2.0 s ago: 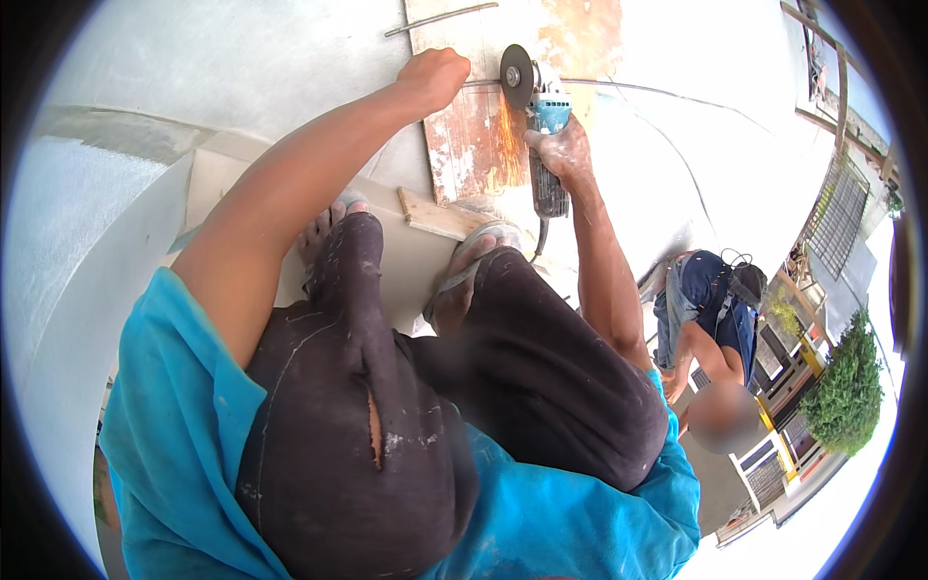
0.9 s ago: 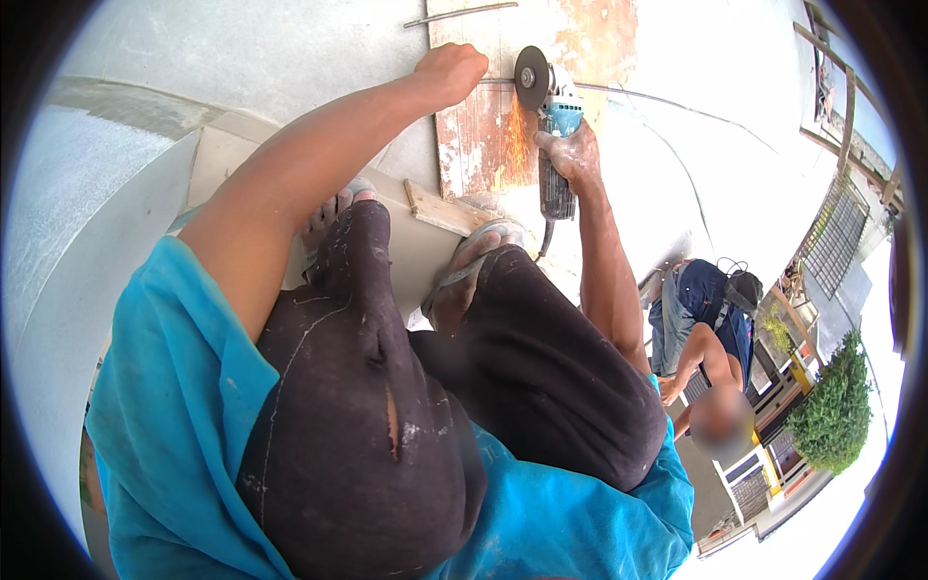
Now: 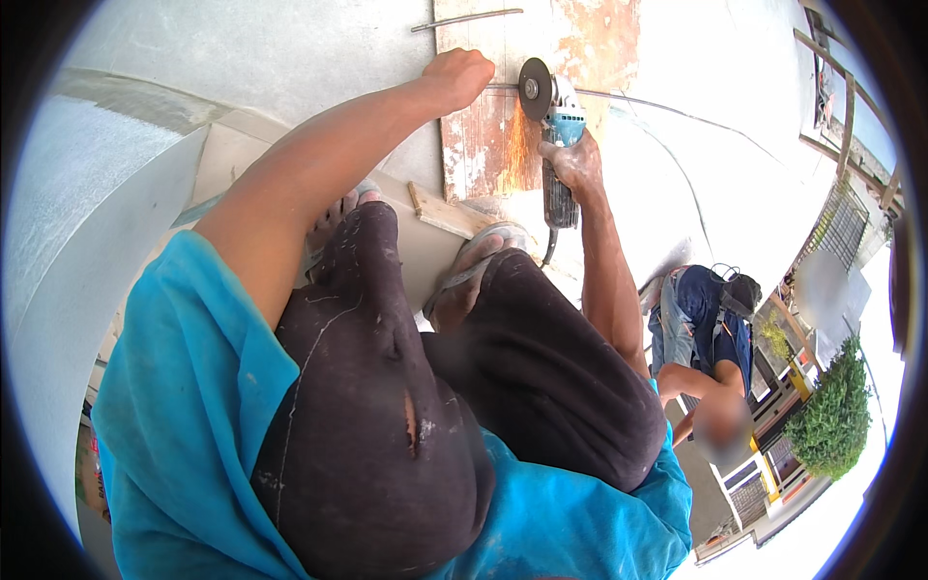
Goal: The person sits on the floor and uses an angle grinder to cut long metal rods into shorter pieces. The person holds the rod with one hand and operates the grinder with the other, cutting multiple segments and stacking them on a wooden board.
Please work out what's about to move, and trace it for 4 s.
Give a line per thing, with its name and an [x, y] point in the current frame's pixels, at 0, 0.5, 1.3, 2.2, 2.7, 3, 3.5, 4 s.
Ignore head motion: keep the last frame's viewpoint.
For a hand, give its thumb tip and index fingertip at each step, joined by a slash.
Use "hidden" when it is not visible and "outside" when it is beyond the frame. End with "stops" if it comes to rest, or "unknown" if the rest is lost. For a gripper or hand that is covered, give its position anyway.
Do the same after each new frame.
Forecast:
blue angle grinder: [563, 130] [594, 195] [602, 287] [607, 271] [605, 288] [603, 289] [610, 272] [617, 229]
long metal rod: [624, 97] [623, 96] [596, 59] [588, 89] [588, 89] [588, 89] [546, 81] [620, 92]
short brownish metal rod: [467, 17] [467, 17] [467, 17] [486, 14] [566, 86] [566, 87] [485, 84] [497, 81]
short gray metal rod: hidden hidden [496, 45] outside outside outside outside hidden
left hand: [464, 81]/[466, 83] [462, 91]/[464, 86] [505, 63]/[484, 70] [450, 26]/[448, 12] [545, 85]/[547, 72] [544, 78]/[544, 67] [466, 79]/[460, 62] [474, 73]/[466, 64]
right hand: [542, 146]/[558, 129] [573, 201]/[587, 193] [589, 280]/[596, 277] [593, 267]/[599, 261] [591, 283]/[595, 279] [588, 284]/[593, 278] [593, 268]/[598, 262] [596, 230]/[604, 222]

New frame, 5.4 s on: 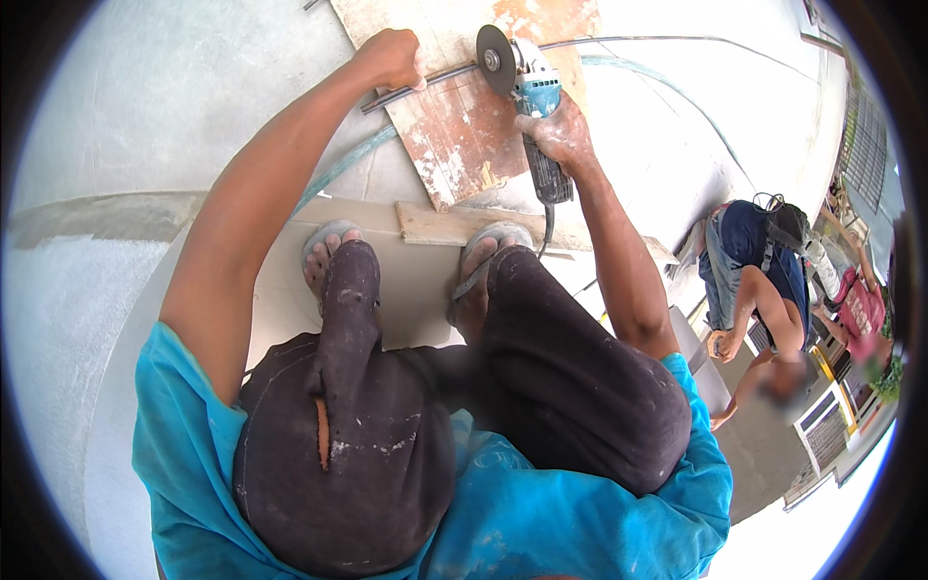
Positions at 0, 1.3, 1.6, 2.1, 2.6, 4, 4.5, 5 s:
blue angle grinder: [535, 104] [552, 118] [541, 106] [536, 103] [540, 108] [535, 93] [541, 107] [539, 91]
short brownish metal rod: [420, 84] [364, 11] stops
left hand: [412, 82]/[408, 74] [426, 68]/[419, 62] [423, 82]/[421, 80] [424, 80]/[421, 79] [424, 81]/[422, 80] stops
right hand: [517, 122]/[536, 99] [534, 137]/[551, 117] [523, 127]/[541, 102] [517, 124]/[536, 98] [522, 128]/[542, 102] [520, 116]/[537, 94] [525, 128]/[543, 106] [521, 114]/[534, 92]

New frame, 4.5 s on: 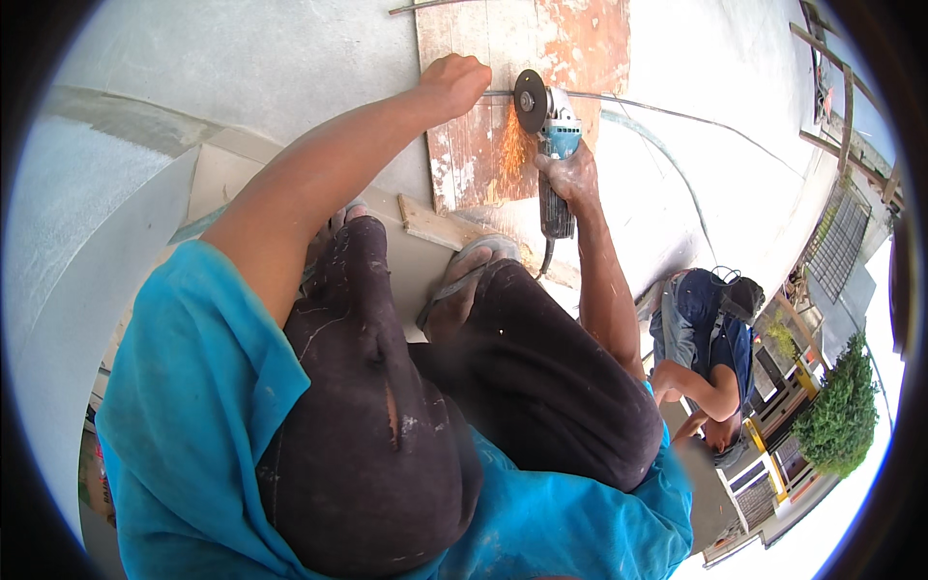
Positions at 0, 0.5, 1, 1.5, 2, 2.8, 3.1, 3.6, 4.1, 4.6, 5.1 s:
blue angle grinder: [557, 144] [560, 129] [559, 141] [560, 131] [560, 136] [589, 201] [597, 239] [606, 247] [606, 241] [601, 241] [595, 271]
long metal rod: [618, 100] [619, 100] [617, 96] [616, 94] [615, 97] [634, 97] [657, 106] [706, 116] [679, 110] [693, 124] [693, 124]
short brownish metal rod: [428, 4] [428, 4] [428, 4] [428, 4] [428, 4] [428, 4] [428, 4] [428, 4] [428, 4] outside [522, 83]
short gray metal rod: hidden hidden hidden hidden hidden hidden hidden [542, 93] [428, 85] outside outside
left hand: [460, 86]/[464, 89] [461, 90]/[465, 91] [462, 88]/[466, 90] [464, 88]/[466, 91] [467, 87]/[468, 92] [468, 95]/[467, 96] [492, 99]/[468, 98] [534, 103]/[517, 102] [464, 88]/[449, 85] [440, 2]/outside [538, 85]/[535, 71]
right hand: [538, 159]/[557, 143] [540, 145]/[554, 129] [540, 156]/[557, 139] [539, 149]/[554, 133] [540, 152]/[554, 135] [566, 206]/[580, 196] [577, 241]/[589, 233] [587, 247]/[597, 240] [586, 240]/[597, 232] [581, 242]/[592, 235] [575, 270]/[586, 265]

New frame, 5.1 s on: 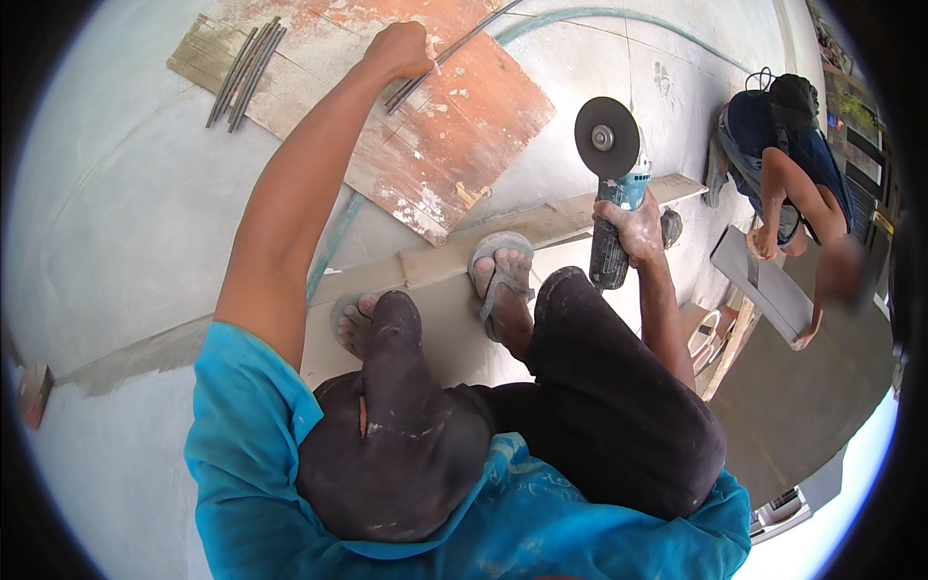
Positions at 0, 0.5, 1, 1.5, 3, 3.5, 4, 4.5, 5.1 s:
blue angle grinder: [621, 191] [628, 200] [611, 178] [582, 139] [473, 117] [476, 116] [476, 116] [512, 121] [481, 120]
long metal rod: [486, 22] [474, 32] [426, 70] [415, 82] [460, 45] [467, 41] [484, 30] [487, 29] [498, 19]
short brownish metal rod: [410, 83] [381, 115] [353, 150] [360, 155] [379, 132] [379, 133] [381, 131] [325, 89] [313, 110]
left hand: [428, 67]/[417, 57] [437, 55]/[431, 48] [375, 125]/[365, 113] [372, 150]/[367, 137] [369, 144]/[358, 146] [370, 145]/[363, 141] [371, 143]/[363, 139] [323, 100]/[317, 94] [363, 154]/[359, 155]
right hand: [599, 206]/[610, 190] [605, 215]/[617, 199] [588, 195]/[599, 177] [561, 163]/[570, 145] [464, 145]/[474, 109] [469, 145]/[480, 108] [471, 143]/[480, 110] [502, 148]/[512, 124] [477, 151]/[485, 116]

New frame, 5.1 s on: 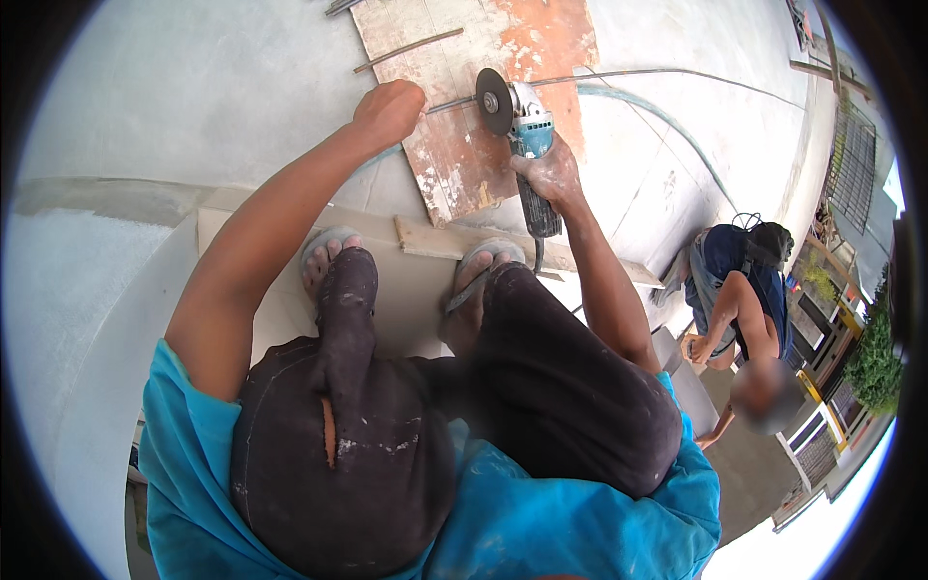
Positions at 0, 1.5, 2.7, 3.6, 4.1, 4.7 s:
blue angle grinder: [529, 142] [529, 128] [534, 138] [535, 130] [538, 139] [598, 211]
long metal rod: [592, 75] [585, 79] [589, 78] [593, 77] [597, 76] [611, 81]
left hand: [417, 112]/[411, 111] [414, 113]/[417, 115] [420, 113]/[423, 115] [422, 111]/[426, 114] stops
right hand: [515, 164]/[531, 141] [513, 149]/[530, 130] [517, 158]/[529, 134] [516, 151]/[530, 132] [524, 161]/[537, 143] [577, 218]/[588, 210]

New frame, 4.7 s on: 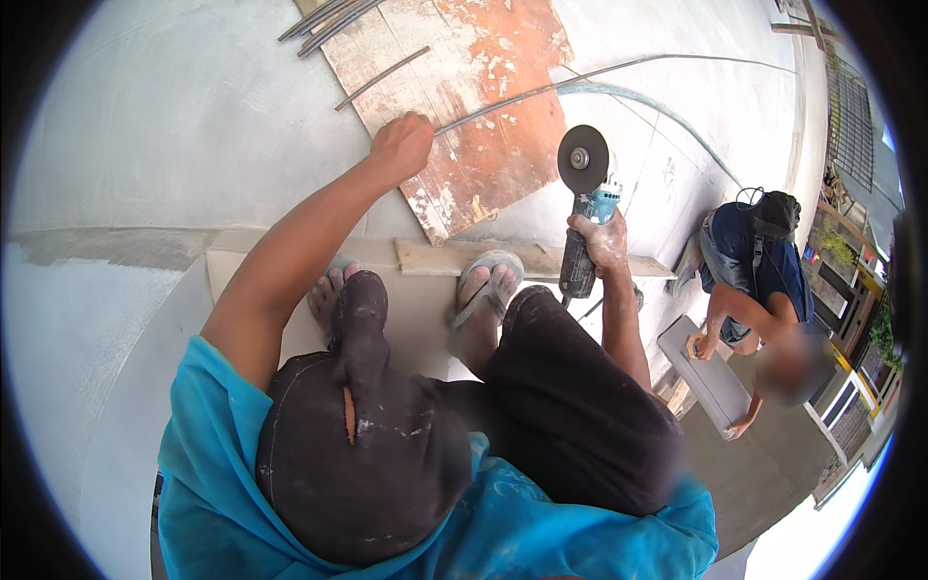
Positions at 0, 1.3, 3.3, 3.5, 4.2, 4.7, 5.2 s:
blue angle grinder: [593, 209] [604, 210] [593, 211] [572, 182] [549, 162] [525, 149] [524, 147]
long metal rod: [587, 75] [598, 65] [549, 90] [539, 86] [555, 82] stops
short brownish metal rod: [383, 77] [383, 77] [412, 140] [403, 140] [416, 136] [436, 126] [435, 127]
short gray metal rod: hidden [412, 109] [341, 64] stops
left hand: [416, 142]/[414, 134] [402, 122]/[395, 119] [411, 139]/[404, 128] [418, 134]/[416, 126] stops
right hand: [572, 219]/[583, 209] [584, 219]/[592, 207] [571, 221]/[581, 209] [550, 199]/[564, 185] [531, 180]/[545, 162] [510, 169]/[527, 145] [509, 168]/[524, 143]

